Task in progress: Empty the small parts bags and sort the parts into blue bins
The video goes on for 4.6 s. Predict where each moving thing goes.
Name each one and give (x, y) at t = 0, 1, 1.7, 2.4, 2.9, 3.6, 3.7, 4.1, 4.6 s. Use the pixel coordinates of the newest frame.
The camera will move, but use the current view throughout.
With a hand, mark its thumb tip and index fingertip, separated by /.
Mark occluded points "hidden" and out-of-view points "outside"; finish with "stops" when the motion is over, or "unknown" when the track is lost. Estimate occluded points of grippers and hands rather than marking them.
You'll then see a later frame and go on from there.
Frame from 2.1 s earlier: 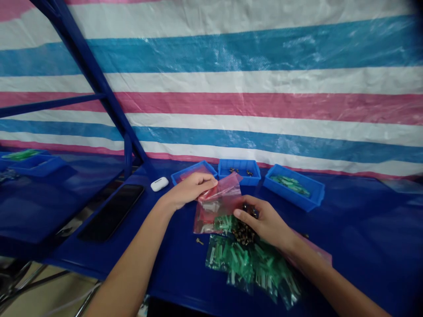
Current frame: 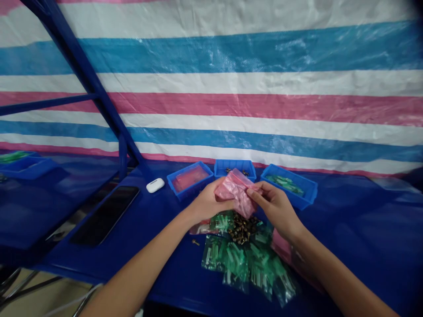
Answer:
pink plastic zip bag: (237, 192) (239, 185) (187, 169) (195, 176) (196, 174) (192, 177) (192, 177) stops
clear bag of green parts: (222, 221) (222, 221) (222, 221) (222, 221) (222, 221) (222, 221) (222, 221) (239, 196) (244, 191)
left hand: (241, 202)/(239, 184) (245, 205)/(239, 202) (183, 170)/(181, 162) (191, 173)/(194, 169) (197, 179)/(192, 180) (208, 175)/(211, 172) (210, 176)/(213, 172) (234, 190)/(231, 201) (236, 192)/(233, 202)
right hand: (249, 190)/(249, 193) (242, 198)/(244, 203) (249, 191)/(246, 197) (249, 191)/(246, 196) (254, 188)/(249, 194) (221, 223)/(224, 209) (221, 224)/(224, 207) (242, 194)/(248, 197) (245, 194)/(245, 200)

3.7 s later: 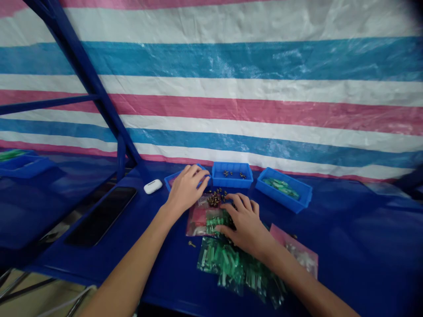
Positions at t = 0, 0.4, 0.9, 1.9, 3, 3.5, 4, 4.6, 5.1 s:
pink plastic zip bag: (296, 253) (296, 253) (296, 253) (295, 256) (251, 189) (244, 190) (241, 197) (231, 192) (231, 204)
clear bag of green parts: (215, 225) (236, 198) (241, 194) hidden hidden hidden hidden hidden hidden
left hand: (208, 178)/(211, 175) (230, 192)/(228, 204) (233, 194)/(230, 204) (222, 191)/(224, 187) (245, 203)/(242, 195) (241, 203)/(240, 196) (239, 210)/(238, 204) (238, 199)/(238, 198) (232, 202)/(225, 207)
right hand: (218, 226)/(221, 209) (238, 197)/(245, 200) (241, 197)/(242, 203) (283, 236)/(279, 229) (255, 190)/(254, 190) (251, 193)/(248, 196) (250, 195)/(252, 201) (242, 202)/(240, 200) (241, 202)/(240, 202)

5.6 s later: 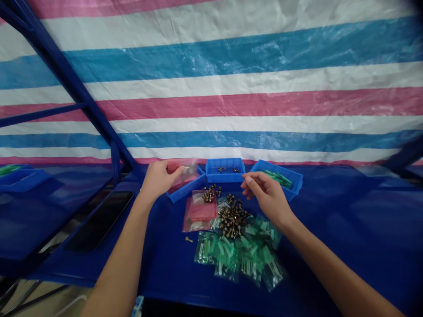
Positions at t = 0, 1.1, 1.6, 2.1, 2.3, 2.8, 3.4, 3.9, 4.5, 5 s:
pink plastic zip bag: (182, 173) (187, 175) (176, 178) (176, 178) (176, 178) (176, 178) hidden hidden hidden hidden
pink plastic zip bag: (202, 210) (202, 210) (202, 210) (196, 209) (205, 194) (209, 186) (177, 167) (182, 178) stops
left hand: (185, 167)/(182, 169) (186, 181)/(185, 180) (201, 178)/(196, 182) (209, 184)/(206, 187) (218, 202)/(217, 193) (219, 190)/(215, 192) (175, 168)/(172, 168) (172, 175)/(173, 174) (199, 179)/(200, 178) (214, 197)/(213, 197)
right hand: (247, 178)/(243, 178) (242, 185)/(240, 192) (213, 219)/(211, 213) (217, 201)/(215, 204) (223, 190)/(222, 194) (223, 199)/(223, 202) (235, 190)/(233, 195) (241, 186)/(239, 191) (238, 193)/(235, 194) (239, 194)/(238, 196)

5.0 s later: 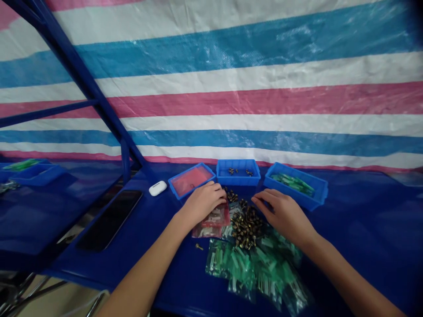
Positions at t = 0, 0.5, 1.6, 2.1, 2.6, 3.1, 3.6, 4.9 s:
left hand: (227, 201)/(225, 201) (243, 205)/(243, 204) (226, 202)/(219, 200) (240, 206)/(237, 201) (243, 211)/(238, 197) (229, 191)/(229, 185) stops
right hand: (255, 200)/(253, 202) (245, 206)/(238, 204) (255, 197)/(252, 191) (244, 206)/(240, 208) (246, 207)/(241, 208) (256, 183)/(259, 170) (258, 208)/(250, 205) (259, 195)/(258, 190)

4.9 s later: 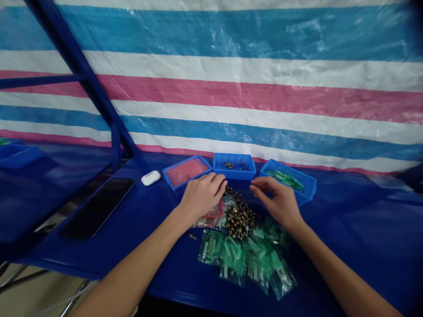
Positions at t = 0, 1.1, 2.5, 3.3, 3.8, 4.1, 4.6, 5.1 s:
left hand: (225, 183)/(224, 179) (224, 184)/(221, 185) (224, 179)/(223, 180) (228, 186)/(225, 184) (235, 195)/(234, 191) (235, 194)/(236, 192) (231, 195)/(233, 192) (225, 186)/(225, 180)
right hand: (255, 188)/(254, 184) (247, 189)/(245, 187) (248, 174)/(252, 165) (243, 190)/(242, 190) (239, 195)/(239, 190) (240, 195)/(240, 194) (237, 194)/(232, 194) (250, 175)/(250, 167)

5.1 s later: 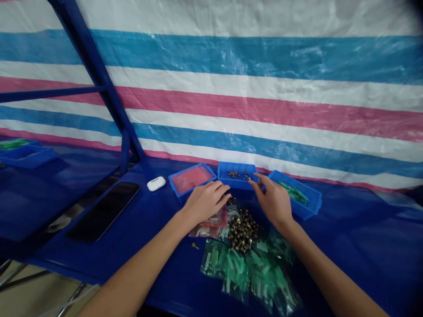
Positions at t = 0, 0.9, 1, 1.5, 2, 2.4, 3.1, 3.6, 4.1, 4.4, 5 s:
left hand: (230, 195)/(230, 190) (231, 197)/(232, 194) (234, 199)/(234, 197) (239, 205)/(237, 204) (238, 205)/(237, 203) (238, 204)/(238, 202) (237, 206)/(237, 204) (234, 207)/(238, 204) (224, 191)/(225, 185) (226, 193)/(224, 191) (224, 191)/(219, 194)
right hand: (254, 186)/(255, 177) (244, 202)/(240, 201) (243, 204)/(239, 201) (242, 207)/(238, 200) (243, 209)/(237, 203) (243, 208)/(237, 202) (243, 207)/(243, 213) (241, 208)/(241, 214) (251, 186)/(253, 183) (247, 205)/(246, 206) (217, 226)/(218, 223)

